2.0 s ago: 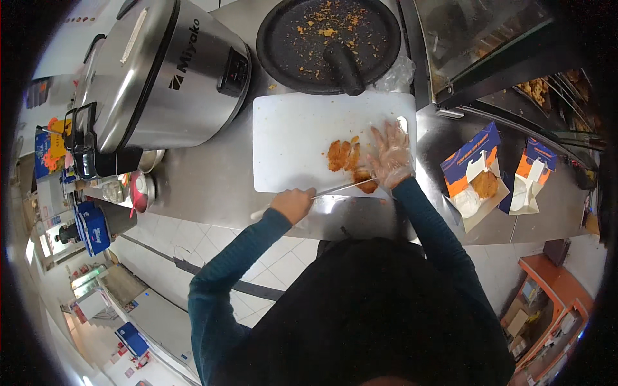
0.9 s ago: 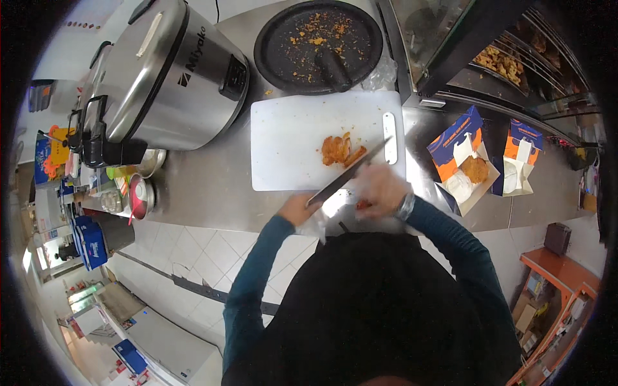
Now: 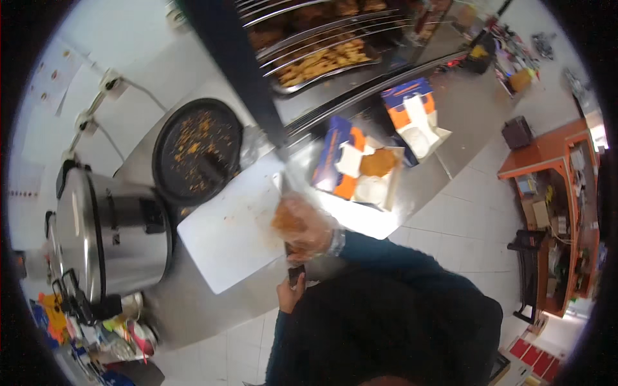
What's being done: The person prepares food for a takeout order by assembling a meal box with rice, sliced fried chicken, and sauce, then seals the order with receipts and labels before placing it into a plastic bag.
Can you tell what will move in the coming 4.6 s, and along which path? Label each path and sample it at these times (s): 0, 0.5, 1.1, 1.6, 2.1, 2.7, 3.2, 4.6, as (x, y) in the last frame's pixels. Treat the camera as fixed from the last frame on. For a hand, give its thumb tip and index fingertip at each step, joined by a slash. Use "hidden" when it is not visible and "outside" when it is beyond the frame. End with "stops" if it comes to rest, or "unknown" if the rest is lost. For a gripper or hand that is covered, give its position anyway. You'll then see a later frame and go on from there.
large kitchen knife: (291, 236) (403, 167) (210, 282) (268, 232) (239, 218) (173, 174) (164, 162) hidden
sliced fried chicken: (288, 222) (427, 126) stops
left hand: (303, 272)/(299, 268) (399, 192)/(395, 192) (229, 295)/(239, 301) (277, 259)/(277, 267) (271, 268)/(277, 264) (195, 201)/(182, 195) (181, 167)/(159, 156) (408, 24)/(404, 2)
right hand: (295, 256)/(278, 226) (422, 138)/(420, 119) (433, 121)/(425, 108) (272, 232)/(270, 194) (238, 260)/(230, 228) (187, 123)/(202, 103) (173, 145)/(199, 116) (449, 130)/(449, 122)

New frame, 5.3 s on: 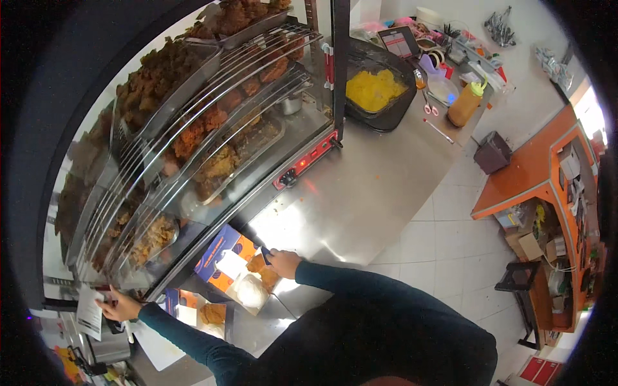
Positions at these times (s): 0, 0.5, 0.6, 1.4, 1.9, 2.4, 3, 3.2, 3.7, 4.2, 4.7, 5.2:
sliced fried chicken: (264, 270) (352, 208) (379, 181) (404, 127) (404, 127) (404, 127) (404, 127) (404, 127) hidden hidden hidden hidden
blue and orange meal box: (241, 270) (328, 200) (357, 175) (421, 140) (398, 155) (389, 150) stops
white order receipt: (90, 312) (92, 334) (107, 324) (383, 146) (373, 173) (339, 152) (432, 112) (449, 98) (441, 64) (426, 100) (437, 111) (451, 130)
left hand: (108, 285)/(95, 298) (97, 305)/(93, 326) (100, 311)/(97, 331) (415, 154)/(392, 152) (399, 172)/(375, 174) (372, 163)/(352, 148) (433, 127)/(430, 124) (452, 117)/(447, 110) (453, 77)/(444, 61) (447, 98)/(435, 93) (453, 102)/(441, 103) (464, 117)/(455, 123)
right hand: (268, 268)/(270, 260) (367, 201)/(364, 197) (393, 176)/(389, 174) (351, 47)/(349, 46) (356, 51)/(354, 51) (374, 33)/(369, 31) (438, 108)/(429, 96) (455, 109)/(447, 89) (506, 82)/(506, 77) (464, 90)/(458, 82) (459, 78)/(458, 78) (421, 37)/(421, 36)

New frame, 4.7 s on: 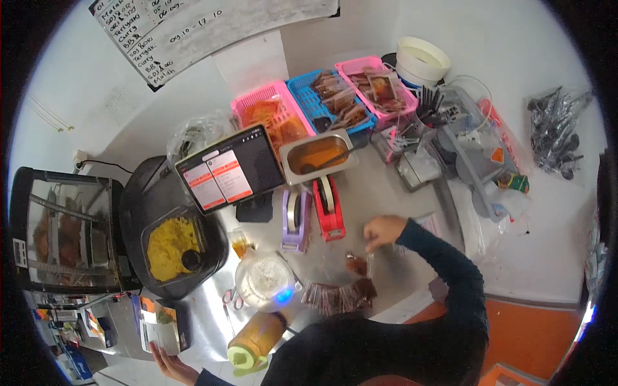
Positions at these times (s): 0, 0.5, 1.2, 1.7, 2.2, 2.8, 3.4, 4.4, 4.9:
blue and orange meal box: (162, 323) (162, 323) (162, 323) (162, 323) (162, 323) (162, 323) (162, 323) (173, 307) (169, 309)
white order receipt: (160, 338) (158, 359) (177, 334) (145, 337) (238, 358) (211, 333) (213, 332) (207, 333) (207, 333)
large red sauce pouch: (382, 89) (381, 90) (326, 305) (171, 313) (171, 313) (171, 313) (171, 313) (180, 318) (175, 321)
red and clear pen: (226, 330) (226, 330) (226, 330) (226, 330) (233, 317) (193, 360) (200, 348) (211, 342) (211, 342)
left hand: (160, 351)/(150, 342) (159, 367)/(154, 361) (217, 368)/(177, 344) (152, 339)/(148, 336) (239, 318)/(227, 307) (195, 348)/(199, 346) (202, 335)/(208, 338) (170, 337)/(165, 329) (146, 310)/(130, 307)
right hand: (369, 241)/(373, 235) (381, 104)/(384, 101) (263, 372)/(258, 351) outside/(197, 383) (250, 356)/(246, 353) (218, 339)/(211, 326) (222, 344)/(212, 322) (219, 329)/(213, 319) (157, 298)/(145, 279)

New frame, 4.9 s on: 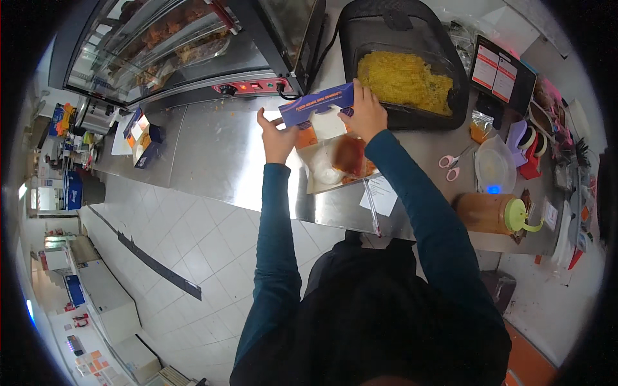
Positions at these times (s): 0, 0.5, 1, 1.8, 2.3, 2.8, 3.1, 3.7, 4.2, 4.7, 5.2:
blue and orange meal box: (330, 140) (334, 143) (340, 147) (331, 148) (336, 140) (341, 132) (344, 127) (353, 138) (395, 171) (400, 170) (414, 240)
red and clear pen: (372, 208) (372, 208) (372, 208) (372, 208) (372, 208) (343, 247) (296, 267) (297, 140) stops
left hand: (300, 122)/(263, 109) (291, 148)/(283, 124) (316, 141)/(293, 127) (283, 190)/(282, 177) (389, 240)/(387, 237) (375, 239)/(375, 236) (321, 253)/(314, 255) (323, 166)/(306, 153) (375, 178)/(371, 156) (384, 178)/(378, 154) (376, 195)/(376, 161)
right hand: (339, 113)/(353, 81) (376, 130)/(374, 96) (363, 141)/(370, 121) (351, 167)/(337, 135) unknown

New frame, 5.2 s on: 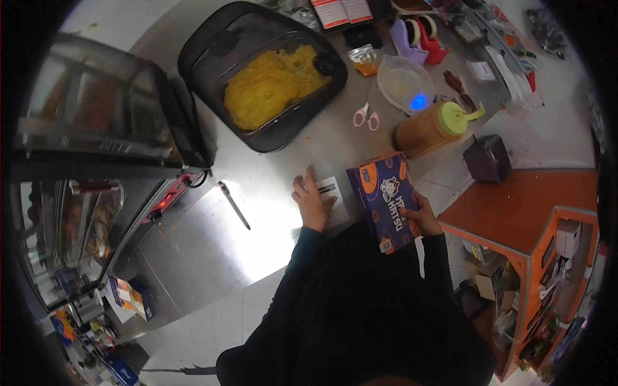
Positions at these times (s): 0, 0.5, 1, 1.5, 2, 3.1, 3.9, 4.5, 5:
blue and orange meal box: (386, 203) (454, 198) (480, 170) (496, 101) (483, 68) (487, 85) (479, 90) (475, 83) (475, 83)
white order receipt: (329, 201) (484, 198) (491, 166) (506, 96) (495, 63) (493, 77) (484, 83) (485, 75) (485, 75)
left hand: (328, 192)/(305, 169) (475, 201)/(482, 173) (474, 94)/(466, 81) (427, 63)/(426, 68) (491, 63)/(475, 49) (429, 62)/(426, 63) (477, 84)/(476, 70) (502, 95)/(497, 79) (519, 106)/(519, 95)
right hand: (400, 209)/(400, 188) (468, 203)/(462, 184) (497, 170)/(492, 162) (510, 99)/(504, 98) (498, 67)/(489, 64) (498, 80)/(489, 74) (481, 81)/(466, 56) (517, 92)/(517, 90) (526, 88)/(525, 86)

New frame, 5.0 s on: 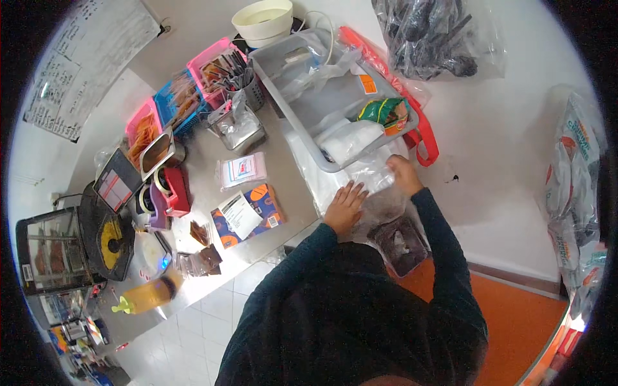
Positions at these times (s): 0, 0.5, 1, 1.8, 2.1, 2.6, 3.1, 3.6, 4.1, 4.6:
clear plastic bag: (372, 183) (392, 186) (372, 98) (251, 229) (273, 203) (250, 216) (250, 216) (250, 216) (250, 216) hidden
bunch of brown sauce sachets: (199, 262) (199, 262) (199, 262) (199, 262) (198, 265) (198, 262) (193, 263) (199, 255) (203, 308) (233, 296)
left hand: (362, 212)/(366, 192) (354, 205)/(365, 189) (205, 197)/(213, 182) (211, 257)/(227, 239) (196, 254)/(192, 261) (190, 259)/(186, 259) (192, 261)/(188, 259) (203, 249)/(196, 246) (206, 304)/(203, 302) (234, 293)/(235, 295)
right hand: (388, 171)/(385, 168) (416, 187)/(415, 179) (401, 102)/(398, 88) (259, 229)/(244, 201) (288, 184)/(274, 163) (221, 244)/(210, 242) (201, 240)/(198, 241) (203, 238)/(190, 237) (203, 214)/(188, 208) (223, 253)/(207, 249)

